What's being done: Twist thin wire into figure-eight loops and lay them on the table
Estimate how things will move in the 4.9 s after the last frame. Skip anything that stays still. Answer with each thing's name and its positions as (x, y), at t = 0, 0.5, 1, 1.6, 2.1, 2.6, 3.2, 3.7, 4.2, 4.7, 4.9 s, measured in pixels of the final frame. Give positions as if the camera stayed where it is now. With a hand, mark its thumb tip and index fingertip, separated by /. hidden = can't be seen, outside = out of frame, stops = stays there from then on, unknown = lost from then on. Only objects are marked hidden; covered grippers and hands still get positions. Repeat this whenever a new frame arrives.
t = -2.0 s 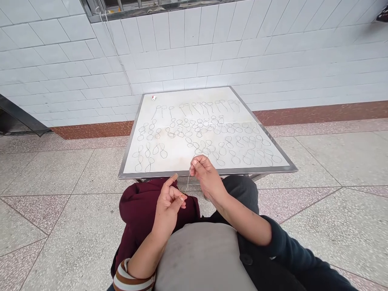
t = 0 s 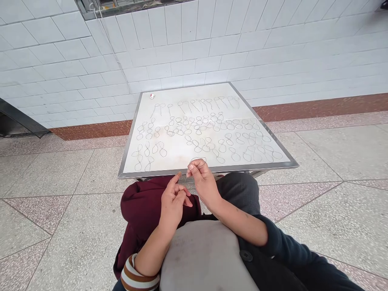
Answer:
thin wire loop with twisted stem: (187, 174) (190, 176) (183, 193) (177, 188) (173, 184) (174, 182) (168, 181) (163, 182) stops
left hand: (183, 191)/(181, 174) (182, 199)/(177, 182) (182, 186)/(172, 169) (175, 186)/(168, 172) (172, 185)/(164, 172) (174, 183)/(166, 171) (168, 181)/(161, 170) (162, 181)/(157, 175) (164, 180)/(155, 168) stops
right hand: (191, 166)/(190, 169) (194, 163)/(194, 166) (179, 179)/(180, 184) (178, 192)/(179, 193) (180, 190)/(179, 194) (178, 188)/(178, 193) (179, 195)/(179, 200) (183, 201)/(180, 205) (180, 198)/(175, 201) stops

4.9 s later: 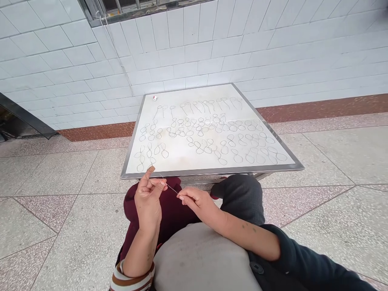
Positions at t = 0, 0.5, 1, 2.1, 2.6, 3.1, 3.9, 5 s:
thin wire loop with twisted stem: (166, 184) (167, 182) (165, 179) (178, 108) (178, 109) (174, 106) (172, 109) hidden
thin figure-eight wire loop: (164, 151) (164, 151) (164, 151) (164, 151) (164, 151) (164, 151) (166, 153) (170, 164)
left hand: (164, 181)/(155, 168) (165, 178)/(152, 164) (163, 176)/(151, 162) (192, 196)/(194, 191) unknown
right hand: (182, 197)/(178, 200) (182, 193)/(179, 197) (180, 191)/(177, 194) (186, 112)/(184, 114) (180, 114)/(182, 111) (178, 110)/(180, 113) (170, 154)/(171, 154) (180, 169)/(181, 170)

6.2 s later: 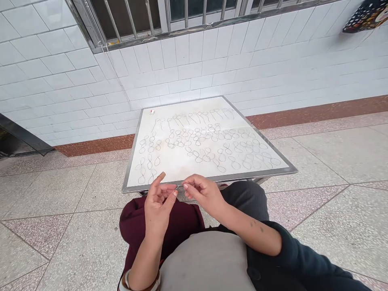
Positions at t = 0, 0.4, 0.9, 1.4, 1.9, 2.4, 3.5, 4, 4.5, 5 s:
thin figure-eight wire loop: (179, 188) (177, 190) (178, 191) (179, 193) (174, 189) (164, 186) (161, 183) (158, 183) (163, 184) (162, 184)
left hand: (177, 191)/(165, 175) (173, 190)/(166, 180) (175, 190)/(167, 178) (176, 189)/(169, 179) (172, 188)/(164, 178) (165, 185)/(155, 176) (163, 183)/(152, 175) (159, 183)/(146, 175) (165, 184)/(153, 175) (165, 184)/(153, 176)
right hand: (185, 186)/(183, 187) (181, 189)/(180, 191) (182, 193)/(180, 194) (181, 195)/(183, 196) (183, 196)/(185, 195) (183, 203)/(185, 201) (176, 200)/(167, 196) (173, 204)/(165, 195) (171, 194)/(169, 197) (172, 195)/(166, 194)

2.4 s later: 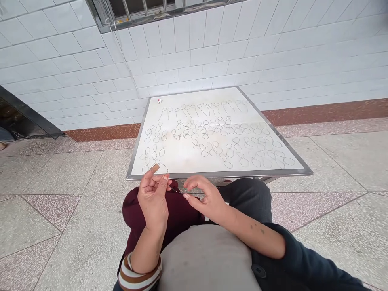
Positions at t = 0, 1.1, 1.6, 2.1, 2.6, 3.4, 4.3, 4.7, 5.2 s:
left hand: (167, 176)/(158, 166) (166, 173)/(155, 165) (162, 173)/(149, 164) (168, 175)/(156, 165) (168, 175)/(156, 166) (170, 177)/(159, 167) (160, 172)/(147, 161) (165, 171)/(153, 159) (176, 176)/(167, 163)
right hand: (185, 195)/(187, 193) (178, 191)/(169, 187) (175, 195)/(167, 186) (174, 185)/(171, 188) (174, 186)/(168, 185) (175, 183)/(172, 188) (179, 196)/(177, 202) (182, 185)/(179, 186) (179, 184)/(177, 187)

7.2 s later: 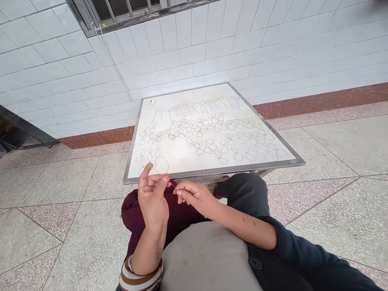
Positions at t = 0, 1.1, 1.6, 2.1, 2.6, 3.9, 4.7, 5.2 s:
thin figure-eight wire loop: (166, 173) (167, 172) (157, 176) (160, 171) (158, 174) (152, 115) stops
left hand: (166, 177)/(151, 164) (168, 178)/(155, 168) (156, 175)/(142, 169) (160, 174)/(148, 166) (158, 175)/(143, 166) unknown
right hand: (178, 191)/(175, 196) (176, 186)/(172, 188) (179, 188)/(175, 193) (180, 183)/(171, 182) (180, 186)/(174, 186) (155, 118)/(154, 118) (162, 162)/(160, 164) (161, 168)/(160, 171)

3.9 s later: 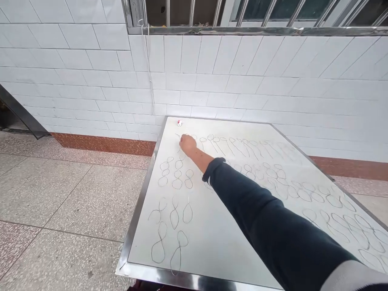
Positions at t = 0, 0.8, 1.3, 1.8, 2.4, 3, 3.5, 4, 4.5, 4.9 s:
thin figure-eight wire loop: (179, 251) (179, 251) (179, 251) (182, 240) outside hidden hidden hidden hidden hidden
right hand: (183, 143)/(181, 143) (196, 235)/(191, 236) (189, 241)/(186, 247) (182, 233)/(176, 234) outside unknown

